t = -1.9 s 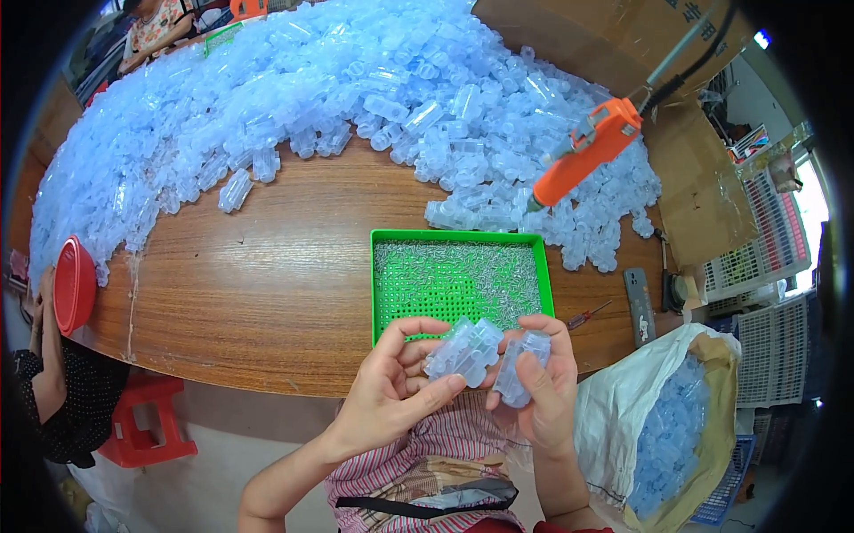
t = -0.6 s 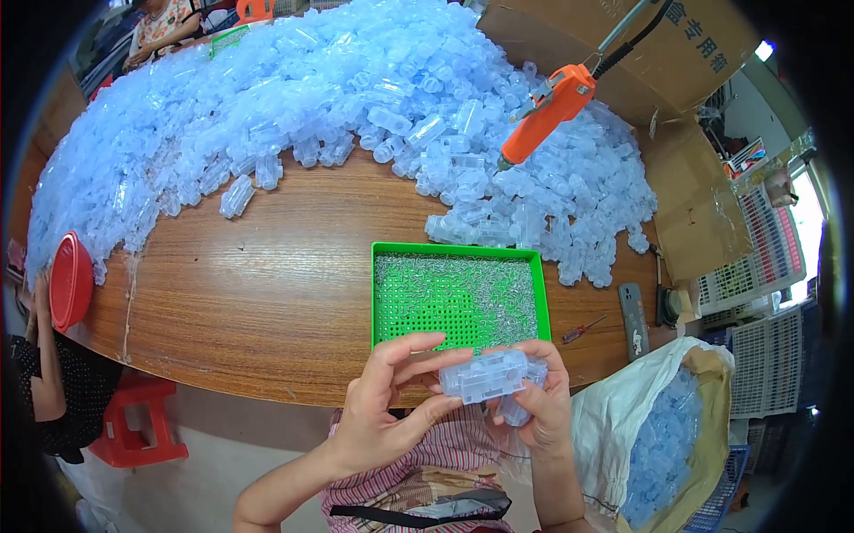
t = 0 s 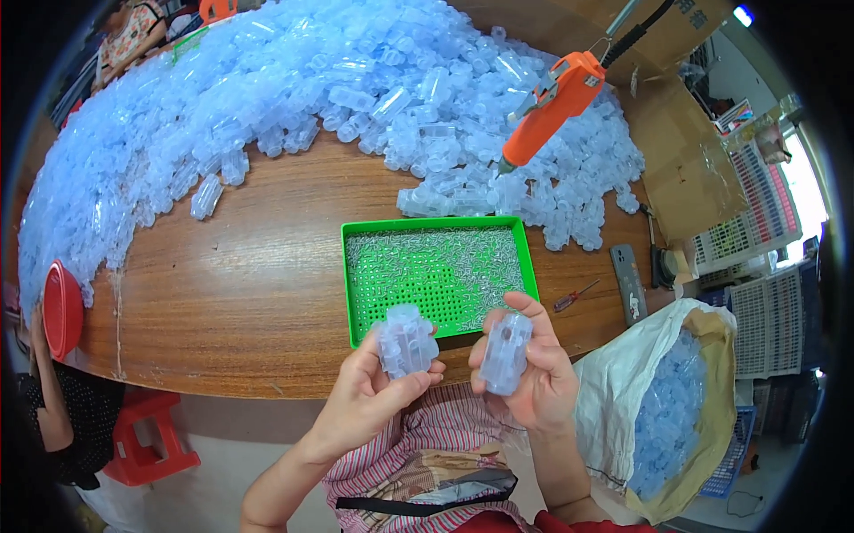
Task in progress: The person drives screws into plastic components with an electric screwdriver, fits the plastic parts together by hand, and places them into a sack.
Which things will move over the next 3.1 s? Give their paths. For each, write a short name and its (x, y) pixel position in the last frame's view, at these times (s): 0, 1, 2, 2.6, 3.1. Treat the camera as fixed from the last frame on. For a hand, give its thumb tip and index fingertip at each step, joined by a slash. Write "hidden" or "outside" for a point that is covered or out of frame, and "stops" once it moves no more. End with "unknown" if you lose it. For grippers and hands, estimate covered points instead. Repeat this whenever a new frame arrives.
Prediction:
translucent blue plastic part: (406, 341) (510, 343) hidden hidden hidden
translucent blue plastic part: (504, 353) (561, 366) hidden hidden hidden
left hand: (422, 376)/(417, 324) (531, 368)/(520, 336) (703, 488)/(722, 468) (689, 519)/(716, 484) outside/(666, 502)
right hand: (539, 335)/(509, 294) (577, 349)/(545, 330) (603, 441)/(609, 431) (606, 423)/(635, 401) (631, 420)/(646, 405)

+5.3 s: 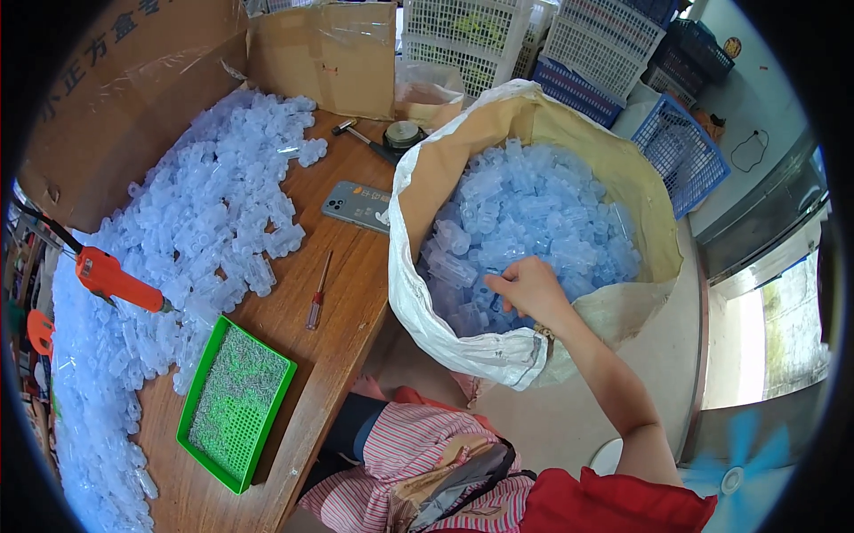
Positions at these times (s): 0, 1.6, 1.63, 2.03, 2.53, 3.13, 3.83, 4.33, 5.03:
translucent blue plastic part: hidden (338, 443) (336, 442) (350, 449) (357, 454) (390, 384) hidden hidden hidden
translucent blue plastic part: hidden hidden hidden hidden hidden hidden hidden (452, 234) (451, 387)
right hand: (492, 281)/(504, 298) (349, 459)/(329, 422) (345, 460)/(327, 422) (372, 464)/(342, 429) (372, 471)/(350, 440) (411, 410)/(405, 358) (465, 253)/(464, 218) (471, 250)/(462, 224) (491, 385)/(446, 353)

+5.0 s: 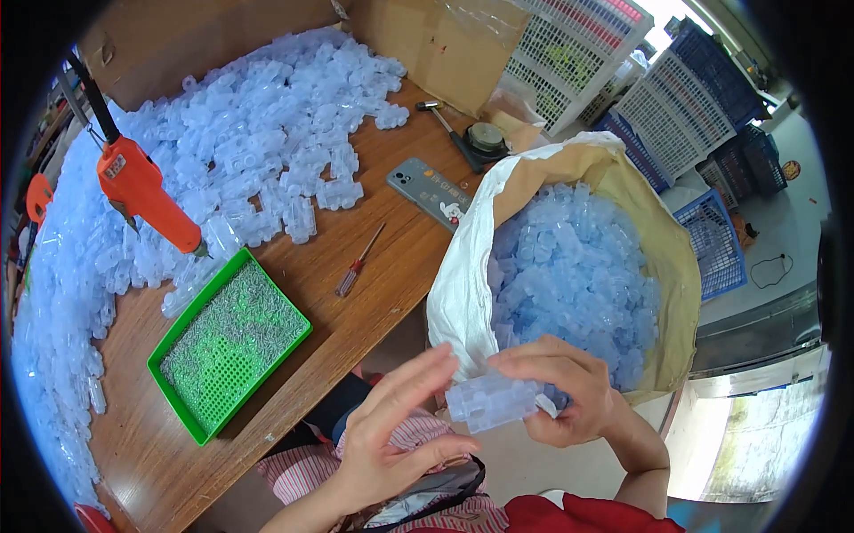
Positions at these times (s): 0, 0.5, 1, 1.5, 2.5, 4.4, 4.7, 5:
translucent blue plastic part: (494, 401) (468, 397) (589, 256) hidden hidden hidden hidden hidden
translucent blue plastic part: hidden hidden hidden (494, 270) (462, 396) hidden hidden hidden
translucent blue plastic part: hidden hidden hidden hidden hidden (510, 360) (499, 379) (496, 385)
left hand: (474, 448)/(449, 363) (449, 426)/(438, 386) (455, 413)/(428, 347) (450, 423)/(440, 373) (458, 421)/(453, 372) (495, 393)/(497, 340) (481, 407)/(472, 337) (476, 413)/(478, 369)
right hand: (525, 408)/(506, 368) (489, 422)/(492, 382) (587, 279)/(606, 246) (496, 288)/(498, 261) (481, 422)/(481, 384) (539, 373)/(539, 337) (510, 416)/(511, 362) (509, 415)/(518, 370)

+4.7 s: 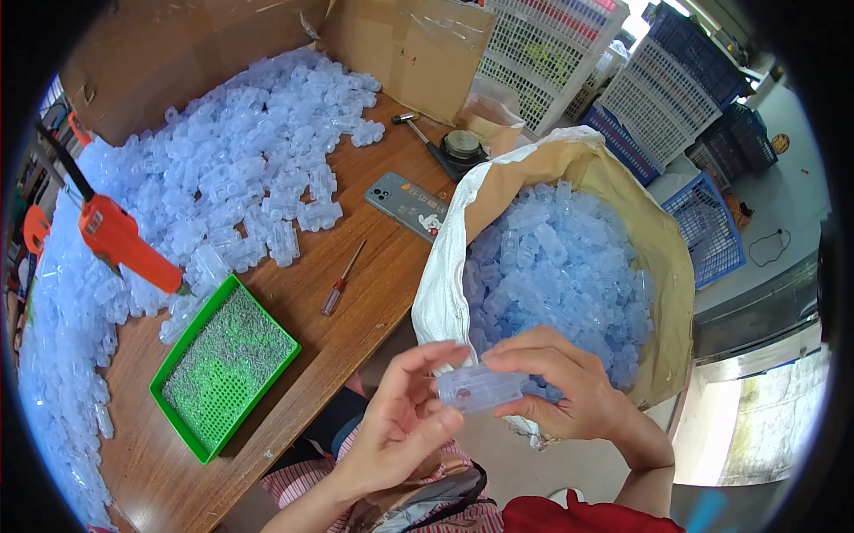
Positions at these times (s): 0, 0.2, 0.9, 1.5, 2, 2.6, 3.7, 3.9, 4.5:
translucent blue plastic part: (480, 388) (479, 393) (522, 328) hidden hidden hidden hidden hidden hidden
left hand: (463, 416)/(451, 347) (461, 421)/(459, 378) (447, 422)/(424, 353) (369, 483)/(371, 462) (278, 527)/(274, 517) (472, 383)/(426, 384) (407, 396)/(402, 415) (323, 492)/(317, 483) (209, 528)/(199, 512)
right hand: (495, 424)/(491, 370) (495, 422)/(498, 378) (527, 353)/(543, 316) outside unknown

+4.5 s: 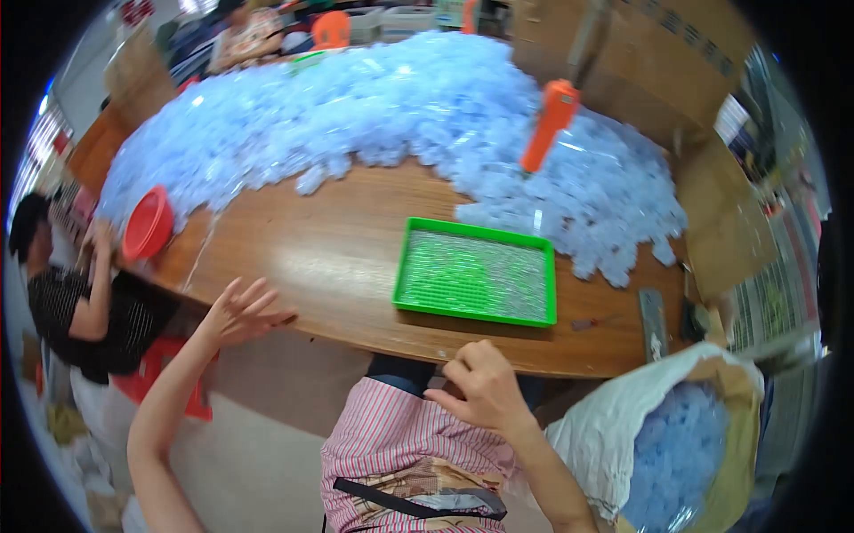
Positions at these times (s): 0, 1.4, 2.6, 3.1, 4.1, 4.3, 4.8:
red plastic stool: hidden hidden (336, 440) (336, 440) (374, 444) stops
left hand: (268, 322)/(288, 308) (284, 325)/(301, 312) (291, 332)/(304, 317) (295, 364)/(280, 344) (359, 480)/(366, 485) (356, 476)/(363, 481) (355, 475)/(360, 478)
right hand: (430, 391)/(453, 378) (517, 337)/(526, 362) (308, 336)/(288, 296) (301, 337)/(288, 293) (240, 309)/(229, 270) (242, 306)/(232, 266) (239, 309)/(233, 264)

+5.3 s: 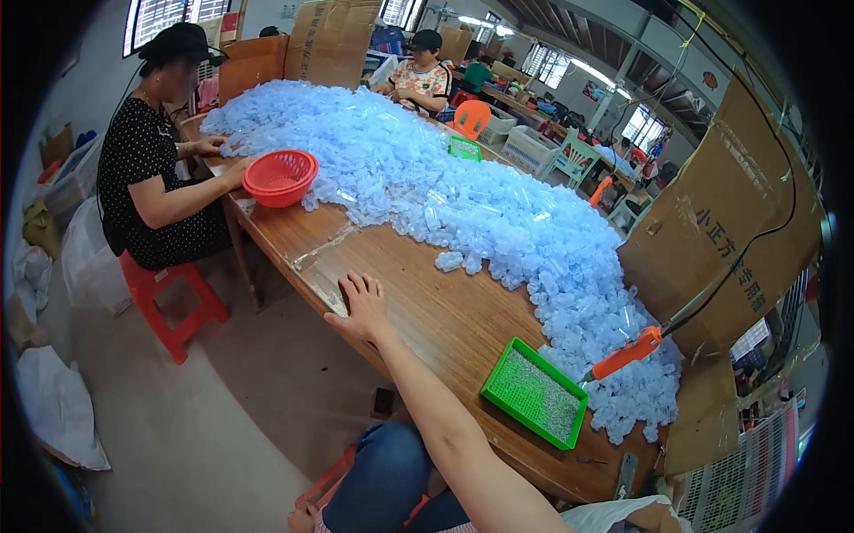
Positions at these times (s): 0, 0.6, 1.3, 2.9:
red plastic stool: (334, 485) (332, 497) (355, 494) (355, 494)
left hand: (311, 503)/(306, 500) (306, 500)/(306, 501) (214, 501)/(232, 480) outside
right hand: (326, 316)/(342, 278) (326, 314)/(339, 274) (321, 313)/(331, 274) (380, 386)/(407, 325)

